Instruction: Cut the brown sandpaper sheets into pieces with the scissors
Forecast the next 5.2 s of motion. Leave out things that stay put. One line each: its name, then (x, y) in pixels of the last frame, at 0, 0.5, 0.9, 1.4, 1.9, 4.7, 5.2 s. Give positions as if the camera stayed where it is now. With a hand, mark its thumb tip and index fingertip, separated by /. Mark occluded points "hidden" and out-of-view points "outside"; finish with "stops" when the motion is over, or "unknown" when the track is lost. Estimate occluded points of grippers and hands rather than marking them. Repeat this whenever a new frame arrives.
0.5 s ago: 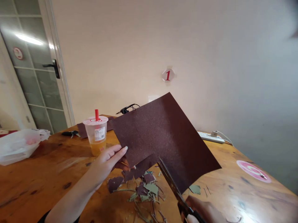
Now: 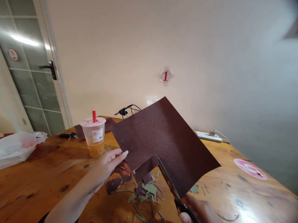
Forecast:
large brown sandpaper sheet: (163, 142) (163, 141) (163, 141) (161, 141) (161, 140) (157, 141) (164, 146)
left hand: (133, 153)/(127, 162) (130, 151)/(126, 160) (131, 151)/(127, 159) (133, 152)/(127, 159) (133, 152)/(126, 161) (128, 148)/(124, 153) (132, 154)/(129, 161)

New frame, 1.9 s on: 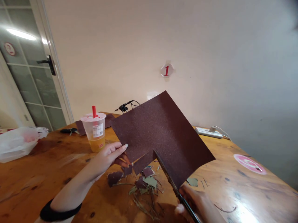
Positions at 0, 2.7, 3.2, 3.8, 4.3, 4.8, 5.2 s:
large brown sandpaper sheet: (162, 134) (157, 136) (164, 140) (164, 136) stops
left hand: (133, 146)/(127, 155) (128, 142)/(124, 148) (132, 148)/(129, 155) (130, 147)/(127, 156) stops

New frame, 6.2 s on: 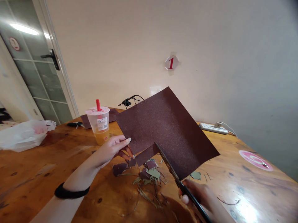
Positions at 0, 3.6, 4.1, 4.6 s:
large brown sandpaper sheet: (166, 130) (170, 135) (173, 138) (173, 138)
left hand: (135, 141)/(129, 147) (138, 145)/(133, 153) (140, 146)/(132, 154) (140, 147)/(132, 155)

